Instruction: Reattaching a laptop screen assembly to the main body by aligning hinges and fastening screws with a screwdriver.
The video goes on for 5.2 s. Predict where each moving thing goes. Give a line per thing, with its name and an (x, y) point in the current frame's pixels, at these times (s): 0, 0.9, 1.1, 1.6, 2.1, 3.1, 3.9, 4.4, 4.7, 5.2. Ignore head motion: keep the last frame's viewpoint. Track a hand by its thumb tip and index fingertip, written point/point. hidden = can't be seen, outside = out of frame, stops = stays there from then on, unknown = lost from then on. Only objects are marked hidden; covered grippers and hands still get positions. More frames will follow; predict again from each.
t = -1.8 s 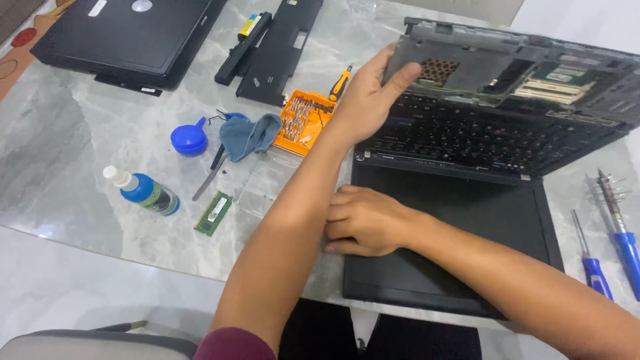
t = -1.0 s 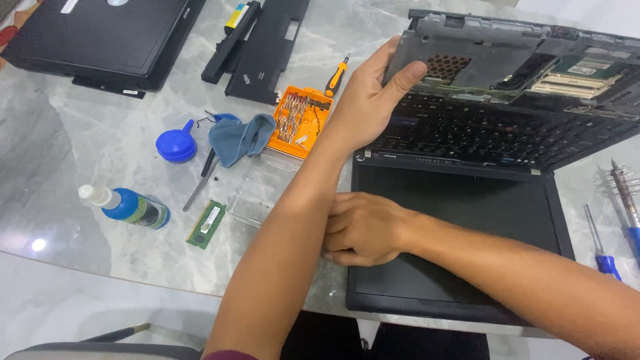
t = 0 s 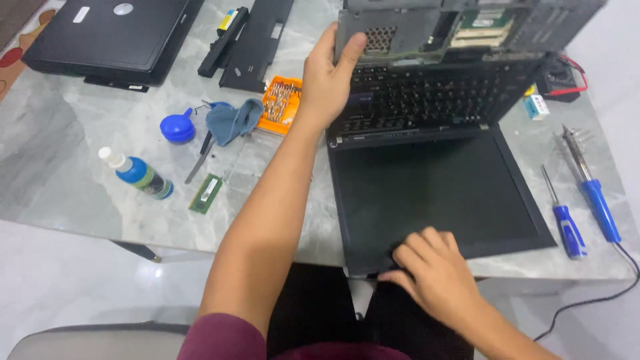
open black laptop, partly disassembled: (430, 135) (414, 148) (418, 137) (423, 124) (417, 130) (406, 126) stops
orange and black precision screwdriver: (316, 68) (316, 68) (316, 68) (316, 68) (316, 68) (316, 68) (316, 68) (304, 73) (295, 77) (274, 88)
right hand: (379, 277)/(404, 265) (446, 271)/(448, 244) (463, 250)/(465, 228) (467, 255)/(475, 208) (490, 245)/(493, 226) (555, 233)/(578, 213) (271, 142)/(281, 121) (292, 64)/(310, 58) (314, 62)/(318, 57) (264, 122)/(287, 102)

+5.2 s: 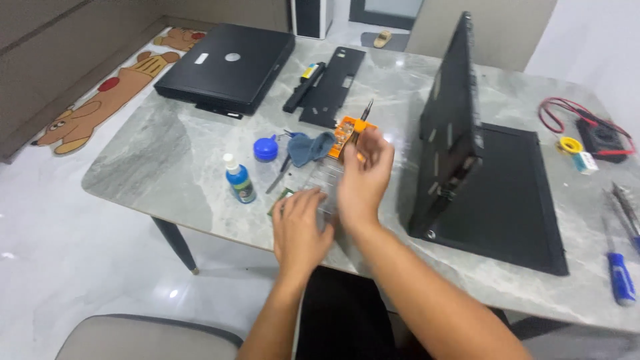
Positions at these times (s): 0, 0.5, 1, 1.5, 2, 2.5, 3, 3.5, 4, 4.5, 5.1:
open black laptop, partly disassembled: (470, 165) (470, 165) (468, 174) (453, 171) (451, 174) (452, 173) (457, 167) (456, 167) (457, 167) (459, 167) (451, 168)
orange and black precision screwdriver: (361, 122) (497, 277) (556, 307) (589, 314) (556, 301) (543, 297) (537, 294) (537, 292) (532, 286) (554, 293) (563, 295)
left hand: (333, 218)/(324, 196) (354, 221)/(358, 209) (507, 262)/(514, 243) (512, 261)/(509, 249) (514, 256)/(512, 246) (516, 262)/(512, 250) (513, 259)/(513, 254) (512, 257)/(513, 254) (511, 260)/(514, 256) (518, 264)/(514, 255) (527, 263)/(526, 254)
right hand: (348, 147)/(368, 134) (490, 285)/(500, 267) (551, 308)/(559, 293) (589, 311)/(595, 298) (555, 299)/(559, 288) (542, 297)/(548, 286) (537, 297)/(543, 286) (536, 293)/(543, 284) (533, 289)/(537, 285) (552, 295)/(557, 291) (562, 293)/(565, 291)

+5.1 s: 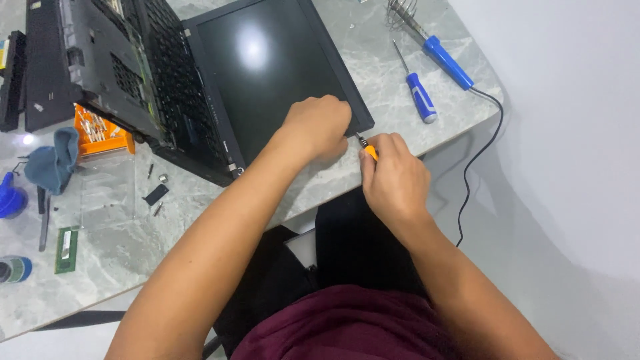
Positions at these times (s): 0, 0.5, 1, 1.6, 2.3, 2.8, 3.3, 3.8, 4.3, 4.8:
open black laptop, partly disassembled: (215, 85) (215, 79) (216, 82) (213, 83) (213, 90) (213, 96) stops
orange and black precision screwdriver: (370, 151) (374, 149) (380, 148) (385, 146) (344, 164) (338, 166) (351, 161) (339, 164) (333, 168) (333, 169)
left hand: (337, 138)/(334, 129) (338, 138)/(335, 125) (337, 136)/(336, 126) (327, 137)/(336, 120) (288, 158)/(291, 148) (290, 160)/(294, 151) (299, 156)/(304, 139) (304, 155)/(312, 144) (297, 166)/(312, 146) (295, 168)/(310, 146)
right hand: (365, 153)/(369, 147) (369, 150)/(375, 143) (373, 148)/(378, 142) (376, 148)/(382, 140) (338, 166)/(342, 159) (331, 168)/(335, 160) (344, 161)/(349, 154) (334, 164)/(336, 160) (327, 168)/(332, 167) (326, 168)/(331, 168)

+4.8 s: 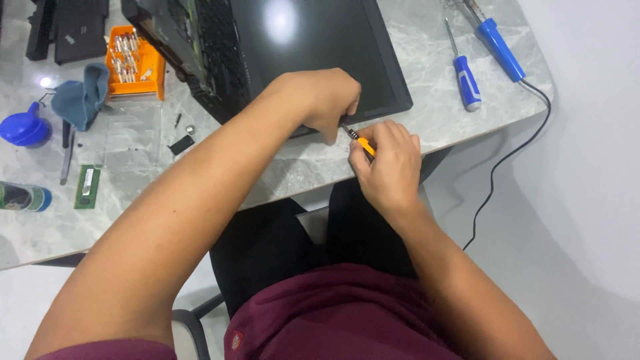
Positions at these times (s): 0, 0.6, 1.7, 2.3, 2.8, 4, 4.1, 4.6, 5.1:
orange and black precision screwdriver: (364, 145) (362, 143) (355, 146) (332, 152) (324, 149) (361, 141) stops
left hand: (325, 139)/(343, 118) (326, 137)/(346, 115) (294, 139)/(304, 126) (297, 140)/(304, 129) (296, 142)/(304, 126) (298, 134)/(305, 122) (311, 130)/(314, 117) (326, 128)/(329, 111) (323, 126)/(327, 114)
right hand: (358, 143)/(362, 143) (355, 142)/(359, 139) (346, 146)/(351, 142) (326, 151)/(330, 147) (322, 150)/(327, 147) (349, 138)/(358, 137) stops

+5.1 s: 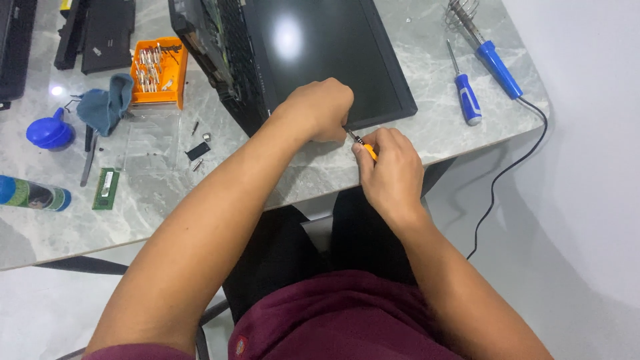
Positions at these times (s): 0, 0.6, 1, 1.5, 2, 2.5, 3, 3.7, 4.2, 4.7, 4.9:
open black laptop, partly disassembled: (273, 62) (273, 59) (273, 58) (274, 63) (273, 63) (271, 62) (271, 60) (275, 48) (269, 41) stops
orange and black precision screwdriver: (368, 150) (380, 145) (379, 146) (356, 155) (369, 151) (369, 149) (363, 153) (333, 131) (331, 130) (336, 127) (336, 125)
left hand: (334, 136)/(337, 125) (333, 133)/(337, 130) (333, 134)/(337, 128) (332, 140)/(339, 130) (329, 138)/(338, 127) (330, 140)/(337, 129) (328, 142)/(336, 131) (292, 140)/(309, 130) (297, 149)/(309, 132) (294, 134)/(309, 124) (296, 130)/(314, 126)
right hand: (358, 146)/(365, 146) (372, 142)/(378, 141) (372, 144)/(377, 143) (349, 154)/(355, 152) (361, 149)/(367, 146) (363, 147)/(367, 146) (356, 151)/(363, 148) (338, 141)/(329, 126) stops

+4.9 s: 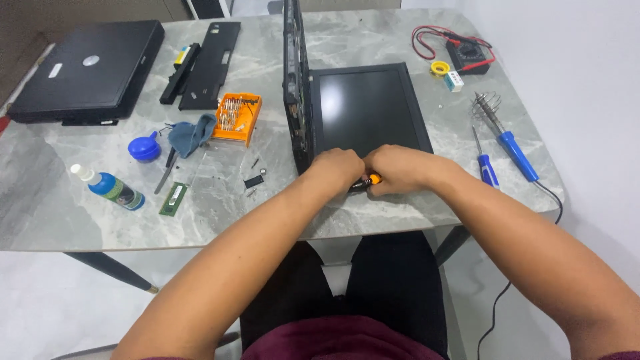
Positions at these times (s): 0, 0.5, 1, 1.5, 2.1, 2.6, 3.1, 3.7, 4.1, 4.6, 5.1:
open black laptop, partly disassembled: (332, 108) (330, 115) (329, 116) (331, 124) (329, 123) (331, 119) (330, 131) (333, 131) stops
orange and black precision screwdriver: (374, 179) (377, 179) (377, 180) (374, 188) (350, 186) (348, 185) (349, 186) (361, 183) (356, 182) (355, 181) (357, 186)
left hand: (335, 178)/(350, 178) (332, 182)/(349, 180) (328, 191)/(348, 182) (329, 200)/(340, 200) (312, 180)/(279, 133) (306, 162)/(285, 127) (311, 171)/(289, 130) stops
right hand: (371, 190)/(369, 182) (372, 191)/(371, 183) (373, 191)/(371, 182) (371, 197)/(367, 183) (344, 195)/(346, 183) (339, 192)/(346, 187) (342, 191)/(348, 186) (351, 195)/(355, 184) (351, 195)/(354, 180) (351, 193)/(351, 182) (354, 194)/(350, 184)

